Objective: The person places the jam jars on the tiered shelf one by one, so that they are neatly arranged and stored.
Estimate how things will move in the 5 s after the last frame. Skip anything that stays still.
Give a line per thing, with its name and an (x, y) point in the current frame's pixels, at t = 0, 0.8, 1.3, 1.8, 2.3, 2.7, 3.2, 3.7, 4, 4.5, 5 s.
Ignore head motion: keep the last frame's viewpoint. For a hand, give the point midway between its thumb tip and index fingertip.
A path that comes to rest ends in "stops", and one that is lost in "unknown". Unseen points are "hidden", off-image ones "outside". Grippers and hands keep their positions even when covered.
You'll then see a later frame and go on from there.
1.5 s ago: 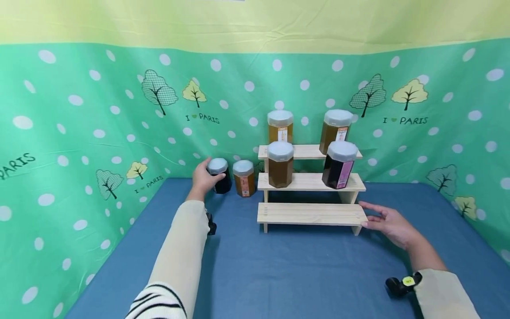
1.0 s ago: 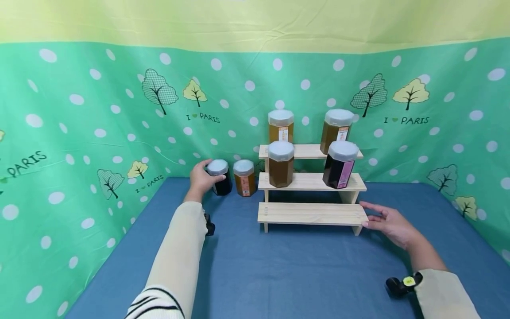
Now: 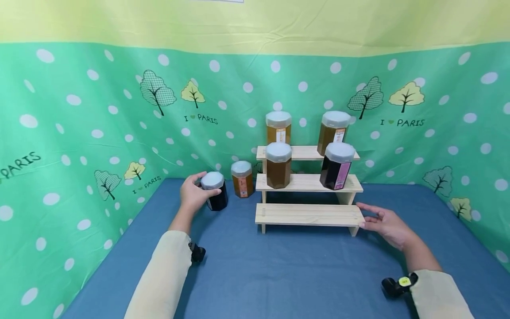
dark jam jar with silver lid: (214, 191) (216, 196) (219, 199) (226, 199) (234, 201) (243, 202) (257, 205) (274, 207) (288, 210) (308, 210) (321, 210)
left hand: (208, 181) (208, 185) (213, 187) (220, 189) (228, 189) (239, 191) (254, 195) (273, 199) (287, 202) (310, 201) (323, 201)

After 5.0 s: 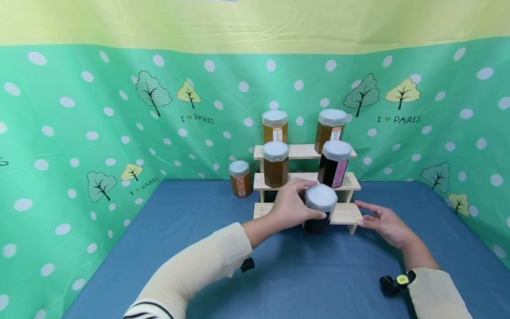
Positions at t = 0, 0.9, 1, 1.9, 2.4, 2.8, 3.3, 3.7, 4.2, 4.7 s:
dark jam jar with silver lid: (319, 208) (332, 201) (333, 201) (338, 198) stops
left hand: (320, 199) (333, 191) (334, 191) (333, 190) (322, 196) (308, 201) (286, 205) (265, 199) (241, 188) (234, 182)

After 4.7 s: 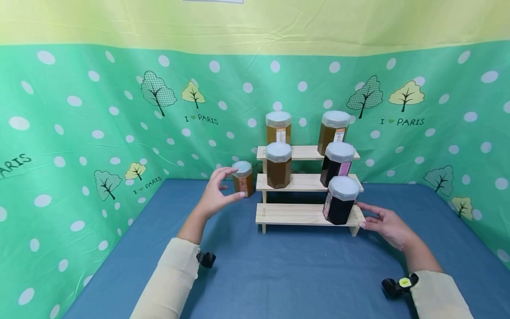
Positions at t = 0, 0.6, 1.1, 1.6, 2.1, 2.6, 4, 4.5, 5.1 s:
amber jam jar with orange label: (243, 179) (243, 179) (243, 179) (242, 179) (242, 181) (240, 189) (235, 204) (235, 203) (243, 200)
left hand: (237, 182) (241, 174) (239, 170) (239, 169) (236, 173) (234, 179) (229, 195) (229, 194) (237, 191)

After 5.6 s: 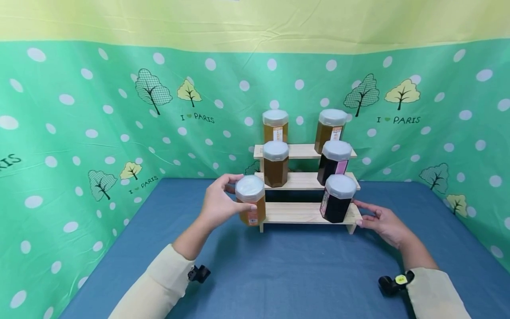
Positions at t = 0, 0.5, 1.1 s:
amber jam jar with orange label: (251, 200) (265, 201) (277, 199)
left hand: (246, 190) (262, 192) (275, 190)

